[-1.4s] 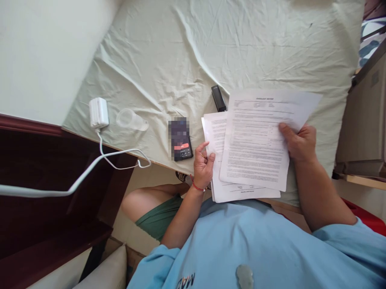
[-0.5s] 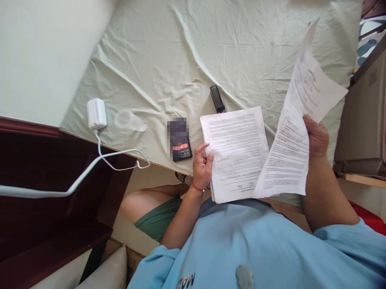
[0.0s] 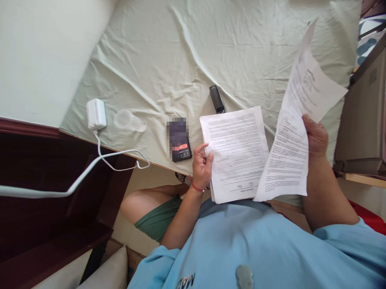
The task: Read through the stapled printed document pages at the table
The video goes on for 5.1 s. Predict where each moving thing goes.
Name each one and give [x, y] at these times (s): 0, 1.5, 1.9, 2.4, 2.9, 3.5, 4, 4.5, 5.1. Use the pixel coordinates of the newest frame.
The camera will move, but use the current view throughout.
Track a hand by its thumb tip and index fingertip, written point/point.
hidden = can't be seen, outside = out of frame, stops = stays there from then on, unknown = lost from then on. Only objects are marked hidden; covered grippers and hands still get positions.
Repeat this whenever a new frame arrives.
stack of printed document pages: [238, 154] [246, 156] [246, 155] [236, 140] [242, 93] [257, 124] [243, 155] [239, 164] [240, 170]
right hand: [304, 114]/[301, 114] [262, 133]/[268, 123] [259, 135]/[264, 125] [264, 141]/[257, 131] [269, 114]/[271, 89] [277, 117]/[276, 110] [270, 134]/[264, 133] unknown

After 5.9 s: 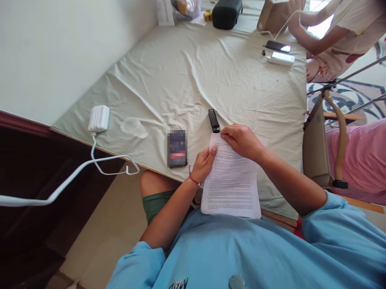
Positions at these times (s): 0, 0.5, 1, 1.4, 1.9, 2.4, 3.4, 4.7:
stack of printed document pages: [232, 175] [232, 175] [238, 171] [238, 162] [239, 161] [241, 155] [231, 162] [232, 158]
left hand: [217, 146]/[222, 153] [216, 146]/[222, 152] [221, 148]/[220, 150] [219, 143]/[218, 143] [219, 147]/[219, 145] [222, 149]/[220, 149] [209, 156]/[211, 157] [212, 161]/[215, 165]
right hand: [222, 134]/[218, 138] [222, 133]/[220, 138] [225, 132]/[222, 136] [223, 128]/[222, 130] [221, 128]/[219, 129] [222, 121]/[214, 119] unknown

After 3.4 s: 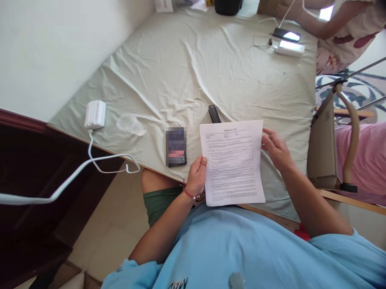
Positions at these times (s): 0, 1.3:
left hand: [209, 156]/[211, 157] [213, 161]/[215, 164]

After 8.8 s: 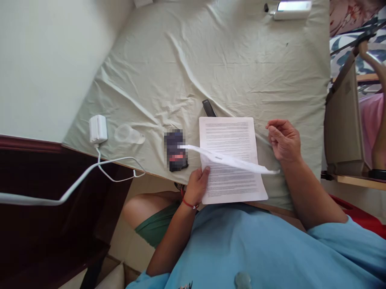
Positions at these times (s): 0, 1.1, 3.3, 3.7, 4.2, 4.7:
stack of printed document pages: hidden [239, 157] hidden [245, 151] [247, 154] [240, 165]
right hand: [268, 127]/[271, 123] [254, 141]/[251, 142] [235, 117]/[223, 106] [225, 124]/[209, 120] [224, 125]/[211, 117] [270, 128]/[266, 121]

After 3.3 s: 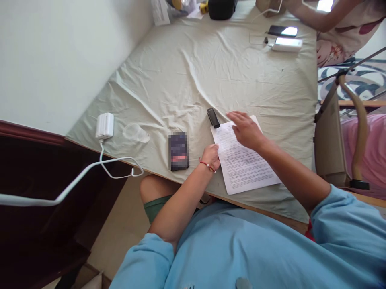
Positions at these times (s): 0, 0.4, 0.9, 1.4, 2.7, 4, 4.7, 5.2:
stack of printed document pages: hidden [244, 157] [245, 159] [238, 168] [227, 164] [223, 171] [225, 170] [225, 168]
right hand: [236, 125]/[226, 115] [227, 131]/[212, 126] [225, 131]/[214, 123] [266, 137]/[263, 131] [246, 140]/[248, 141] [245, 145]/[248, 144] [254, 158]/[254, 156] [270, 182]/[264, 185]

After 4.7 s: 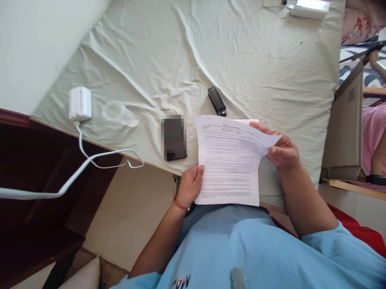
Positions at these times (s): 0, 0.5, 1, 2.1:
right hand: [269, 149]/[266, 147] [289, 178]/[281, 181] [259, 128]/[261, 124] [262, 129]/[266, 131]

